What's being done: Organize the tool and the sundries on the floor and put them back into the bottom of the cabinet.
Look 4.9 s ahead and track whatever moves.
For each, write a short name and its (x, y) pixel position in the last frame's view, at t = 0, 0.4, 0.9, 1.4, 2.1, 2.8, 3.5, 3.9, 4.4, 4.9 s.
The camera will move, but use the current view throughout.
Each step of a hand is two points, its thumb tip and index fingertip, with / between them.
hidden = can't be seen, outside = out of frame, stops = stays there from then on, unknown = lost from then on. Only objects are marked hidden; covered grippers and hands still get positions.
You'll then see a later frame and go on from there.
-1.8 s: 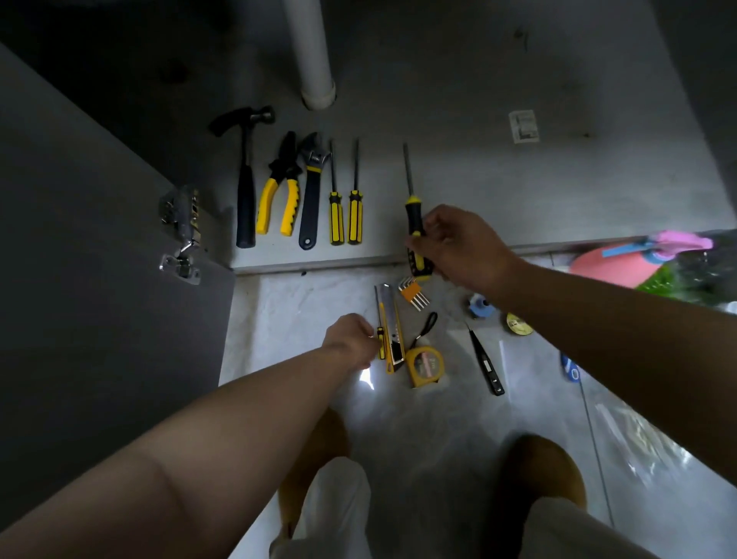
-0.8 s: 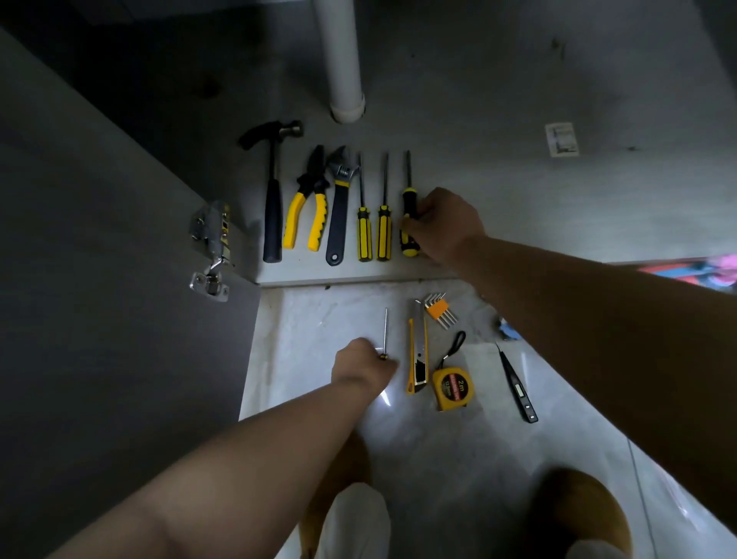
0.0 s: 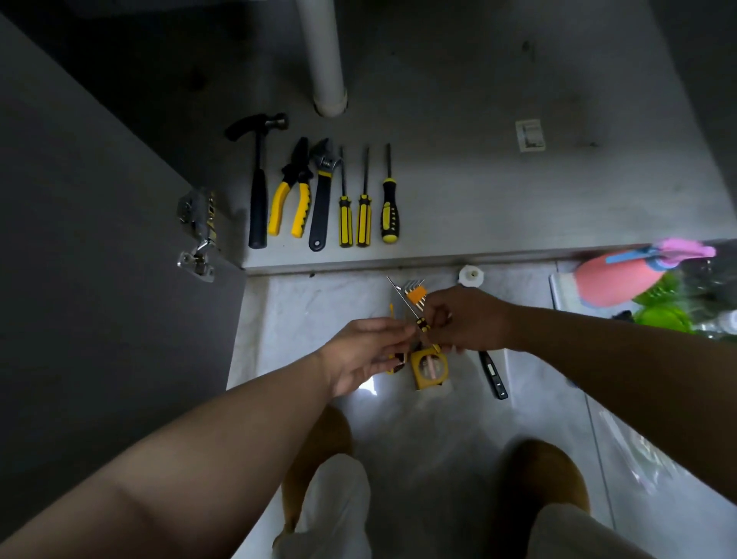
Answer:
small yellow screwdriver: (415, 313) (428, 212) (406, 203) stops
yellow and black utility knife: (397, 317) (401, 323) (397, 324) (429, 313) (455, 198) (462, 186) stops
yellow tape measure: (430, 368) (430, 368) (430, 368) (430, 368) (430, 366) (429, 334) (495, 209) (470, 199) stops
hex key set in orange holder: (416, 293) (416, 293) (416, 293) (416, 293) (416, 293) (416, 293) (422, 291) (414, 315) (457, 313) (521, 184)
left hand: (414, 333)/(416, 331) (409, 346)/(383, 332) (397, 349)/(393, 346) (439, 340)/(422, 335) (437, 380)/(419, 336) (435, 360)/(423, 325) (408, 329)/(440, 298) (390, 319)/(418, 290) (457, 310)/(458, 315) (518, 180)/(525, 159)
right hand: (422, 336)/(432, 330) (426, 232)/(430, 234) (415, 219)/(419, 217) (428, 351)/(443, 340) (451, 224)/(464, 220) (443, 247)/(447, 247) (492, 207)/(503, 205) (472, 199)/(490, 200) (513, 257)/(516, 270) (490, 373)/(491, 366)

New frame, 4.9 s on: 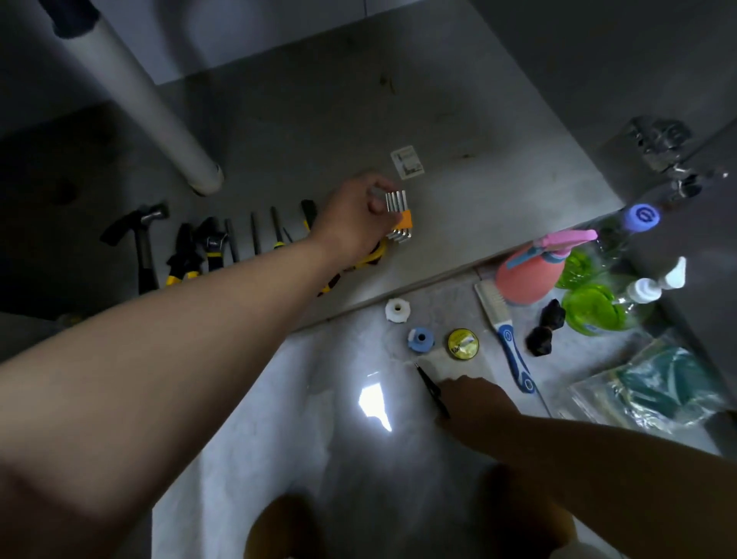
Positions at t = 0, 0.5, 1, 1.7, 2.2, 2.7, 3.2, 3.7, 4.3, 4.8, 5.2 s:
hex key set in orange holder: (400, 217) (384, 199) (348, 202) stops
black voltage tester pen: (434, 393) (424, 291) (396, 221) (388, 226) stops
small white plastic fitting: (397, 309) (397, 309) (397, 309) (397, 309) (397, 309) (396, 308) (405, 309) (310, 156) (322, 162) (325, 168) (325, 168)
small blue plastic fitting: (420, 339) (420, 339) (420, 339) (420, 339) (420, 339) (415, 343) (444, 286) (388, 175) (370, 161) stops
left hand: (396, 215)/(396, 192) (376, 194)/(375, 178) (336, 201)/(338, 178) (329, 247)/(351, 202) (396, 357)/(417, 333) (391, 344)/(409, 313) (413, 324)/(418, 286) (319, 169)/(310, 153) (331, 169)/(321, 160) (322, 189)/(329, 171) (460, 341)/(474, 336)
right hand: (442, 406)/(443, 395) (422, 316)/(446, 321) (388, 238)/(412, 237) (397, 253)/(399, 229) (445, 346)/(448, 328) (416, 354)/(413, 324) (437, 302)/(448, 280) (381, 175)/(392, 171) (382, 166)/(380, 158) (428, 187)/(416, 182) (543, 339)/(531, 348)

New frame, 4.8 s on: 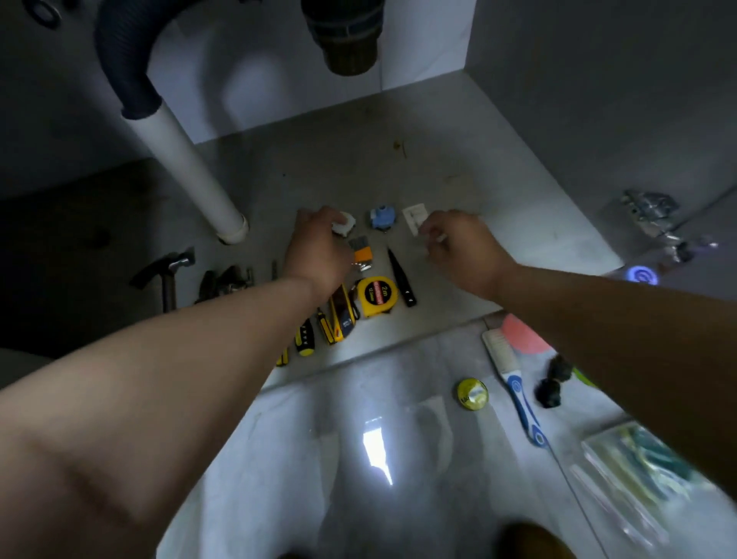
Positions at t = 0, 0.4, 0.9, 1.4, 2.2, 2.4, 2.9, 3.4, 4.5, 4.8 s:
tape roll with yellow label: (471, 393) (471, 393) (484, 399) (464, 386) (410, 249) (416, 256) (408, 258) stops
blue and white brush: (514, 384) (514, 384) (514, 384) (531, 380) (500, 296) (465, 254) (435, 237) (442, 248) stops
small black bundle: (554, 382) (554, 382) (554, 382) (554, 382) (554, 382) (554, 382) (554, 382) (554, 382) (549, 405) (535, 413)
bagged green and yellow sponge: (651, 461) (651, 461) (651, 461) (651, 461) (651, 461) (651, 461) (651, 461) (651, 461) (651, 461) (665, 437)
left hand: (340, 244)/(346, 228) (470, 393)/(484, 388) (493, 432)/(501, 391) (461, 415)/(484, 381) (423, 260)/(416, 237) (425, 267)/(422, 250) (408, 265)/(410, 251) (409, 300)/(415, 282) (535, 423)/(531, 424) (525, 422)/(527, 422)
right hand: (438, 244)/(426, 239) (551, 395)/(540, 402) (589, 463)/(582, 457) (525, 413)/(531, 403) (484, 352)/(503, 352) (455, 295)/(467, 294) (445, 266)/(453, 254) (463, 333)/(460, 326) (668, 431)/(679, 474) (680, 441)/outside

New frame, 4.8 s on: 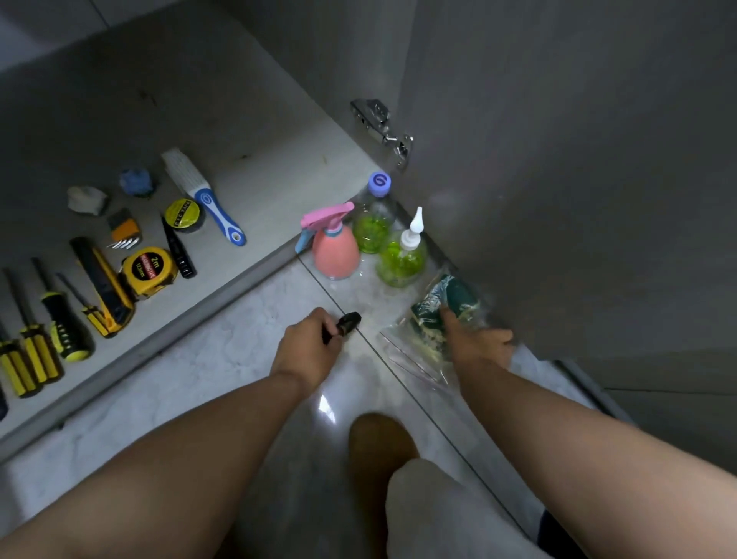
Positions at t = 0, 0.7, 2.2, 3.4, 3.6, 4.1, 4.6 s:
small black bundle: (342, 326) (270, 314) hidden (213, 257) stops
bagged green and yellow sponge: (447, 307) (388, 324) (205, 170) (211, 154) (203, 150) (217, 165) (217, 165)
bagged green and yellow sponge: hidden (375, 355) (181, 229) (98, 191) (109, 176) (177, 88) (198, 127)
left hand: (335, 337)/(334, 336) (267, 332)/(260, 332) (159, 194)/(198, 207) (80, 183)/(94, 192) (86, 166)/(95, 178) (101, 145)/(101, 140) (113, 179)/(119, 171)
right hand: (444, 306)/(500, 337) (380, 344)/(386, 346) (195, 168)/(199, 192) (211, 145)/(235, 148) (191, 123)/(219, 115) (175, 94)/(201, 85) (190, 127)/(216, 135)

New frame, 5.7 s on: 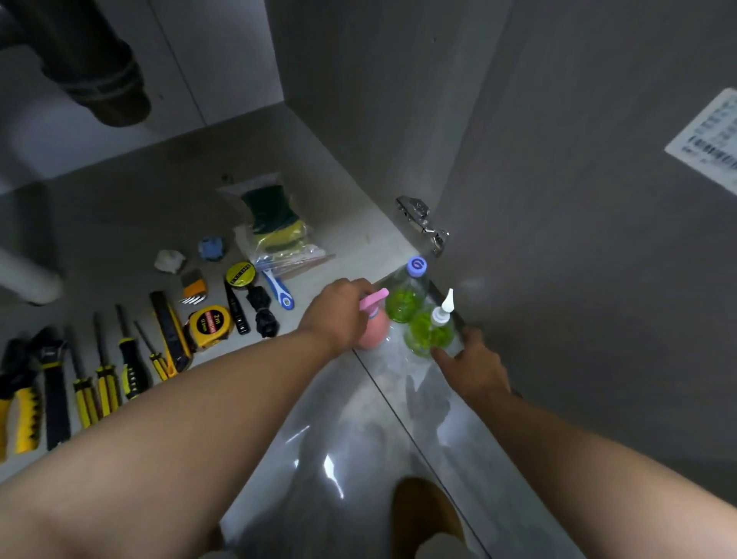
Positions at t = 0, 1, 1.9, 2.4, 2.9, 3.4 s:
pink spray bottle: (372, 323) (313, 271) (321, 257) (331, 258) (336, 257) (329, 251)
green soap pump bottle: (430, 330) (360, 220) (348, 192) stops
clear bottle with blue cap: (407, 295) (407, 295) (407, 295) (407, 295) (397, 281) (367, 217)
left hand: (370, 307)/(376, 303) (307, 217)/(314, 205) (315, 213)/(324, 191) (333, 241)/(323, 216) (335, 268)/(312, 235) (331, 261)/(308, 236)
right hand: (431, 344)/(460, 330) (363, 173)/(375, 188) (373, 199)/(373, 207) (393, 314)/(429, 297) (389, 290)/(417, 281) (357, 218)/(393, 205)

